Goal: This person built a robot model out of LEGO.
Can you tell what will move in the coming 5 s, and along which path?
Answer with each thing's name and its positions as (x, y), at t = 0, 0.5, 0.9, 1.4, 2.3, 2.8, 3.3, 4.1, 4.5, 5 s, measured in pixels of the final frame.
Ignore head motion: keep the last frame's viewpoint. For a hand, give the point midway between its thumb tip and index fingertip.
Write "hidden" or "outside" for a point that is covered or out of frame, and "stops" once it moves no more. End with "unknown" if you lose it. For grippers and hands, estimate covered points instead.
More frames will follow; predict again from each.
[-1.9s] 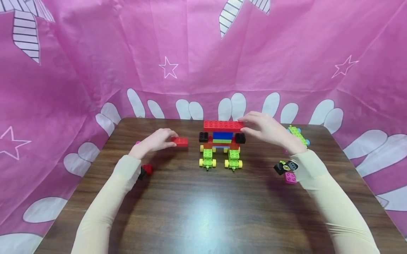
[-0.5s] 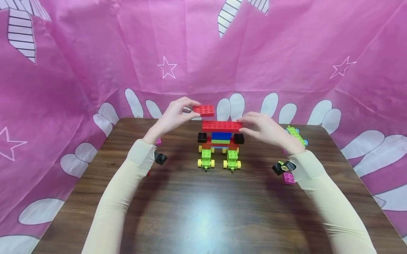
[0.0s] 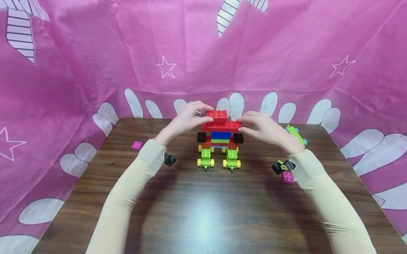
left hand: (217, 115) (222, 119) (223, 121) (221, 119) (218, 120) stops
right hand: (243, 126) (243, 126) (243, 126) (243, 126) (233, 120) stops

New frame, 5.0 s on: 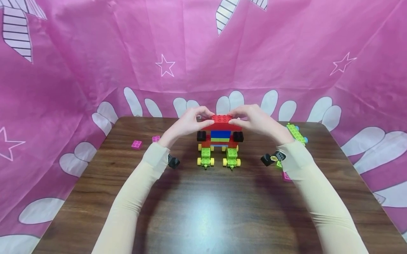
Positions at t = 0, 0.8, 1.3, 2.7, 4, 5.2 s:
pink square LEGO brick: (156, 139) (156, 139) (156, 139) (156, 139) (157, 137) (185, 120)
left hand: (218, 120) (218, 120) (218, 119) (170, 131) (160, 137) (189, 121)

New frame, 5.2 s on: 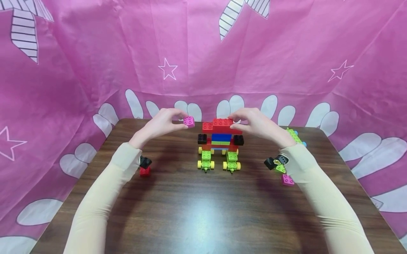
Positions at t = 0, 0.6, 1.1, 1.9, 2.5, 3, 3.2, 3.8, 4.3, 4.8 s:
pink square LEGO brick: (189, 122) (198, 121) (201, 122) stops
left hand: (191, 123) (201, 122) (203, 123) (204, 124) (204, 124) (205, 125) (205, 125) (206, 125) stops

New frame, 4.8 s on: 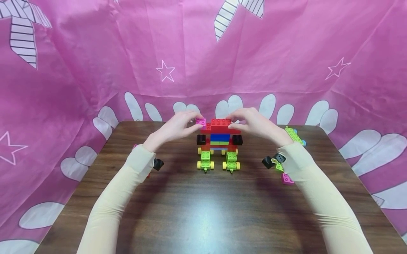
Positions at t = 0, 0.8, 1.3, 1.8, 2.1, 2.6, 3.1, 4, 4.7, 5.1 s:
pink square LEGO brick: (135, 146) (135, 146) (135, 146) (135, 146) (135, 146) (135, 146) (136, 148) (153, 131) (172, 119) (179, 115)
left hand: (207, 125) (208, 124) (208, 124) (201, 123) (182, 124) (143, 139) (139, 149) (156, 133) (175, 120) (182, 116)

